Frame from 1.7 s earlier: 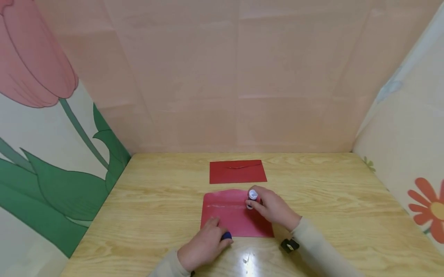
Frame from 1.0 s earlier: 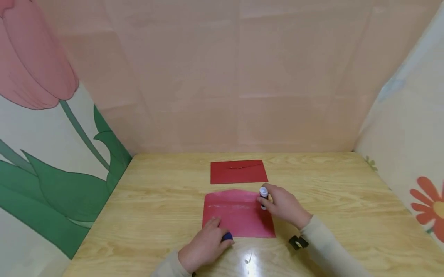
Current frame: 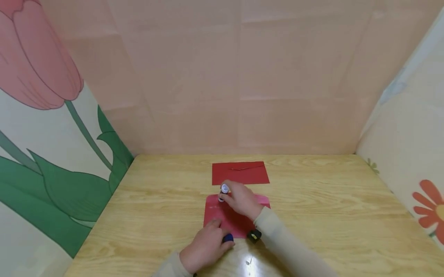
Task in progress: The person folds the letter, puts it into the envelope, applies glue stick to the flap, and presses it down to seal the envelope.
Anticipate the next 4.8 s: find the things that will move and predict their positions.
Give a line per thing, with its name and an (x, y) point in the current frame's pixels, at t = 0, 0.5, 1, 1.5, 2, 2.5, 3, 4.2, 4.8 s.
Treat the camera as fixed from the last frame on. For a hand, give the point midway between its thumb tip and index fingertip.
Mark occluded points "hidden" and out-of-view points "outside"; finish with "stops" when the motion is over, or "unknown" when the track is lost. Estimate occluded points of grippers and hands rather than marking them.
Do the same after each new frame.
glue stick: (223, 192) (249, 192) (225, 193) (254, 192) (269, 186) (257, 191) (249, 200) (250, 224) (272, 201)
blue glue stick cap: (228, 239) (228, 238) (228, 238) (228, 237) (228, 237) (226, 207) (229, 208) (234, 218) (271, 193)
left hand: (241, 241) (241, 242) (241, 242) (242, 241) (242, 238) (243, 213) (246, 212) (251, 220) (225, 203)
right hand: (228, 195) (254, 194) (231, 197) (260, 195) (274, 188) (267, 187) (258, 197) (253, 225) (279, 202)

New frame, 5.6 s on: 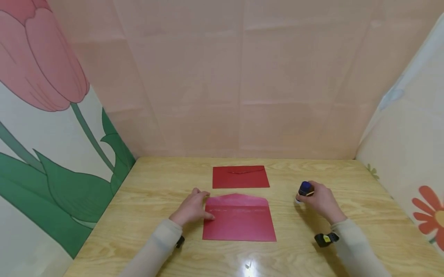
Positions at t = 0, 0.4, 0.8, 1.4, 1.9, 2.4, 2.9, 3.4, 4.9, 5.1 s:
red envelope: (239, 221) (239, 221) (239, 221) (239, 222) (238, 229) (236, 230) (240, 231) (238, 228) stops
left hand: (221, 206) (221, 208) (222, 208) (223, 212) (230, 221) (234, 226) (241, 234) (249, 234) stops
right hand: (309, 193) (311, 210) (285, 213) (268, 209) (250, 223) (249, 228) (263, 231) (252, 228) stops

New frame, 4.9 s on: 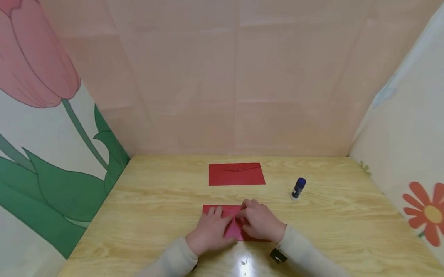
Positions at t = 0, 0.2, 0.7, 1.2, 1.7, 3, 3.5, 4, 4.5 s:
red envelope: (235, 223) (236, 223) (237, 223) (236, 223) (236, 223) (237, 207) stops
left hand: (243, 228) (242, 229) (237, 226) (238, 228) (231, 227) (232, 210) (230, 210) (226, 207) (226, 207)
right hand: (249, 221) (250, 222) (262, 219) (255, 222) (262, 223) (261, 208) stops

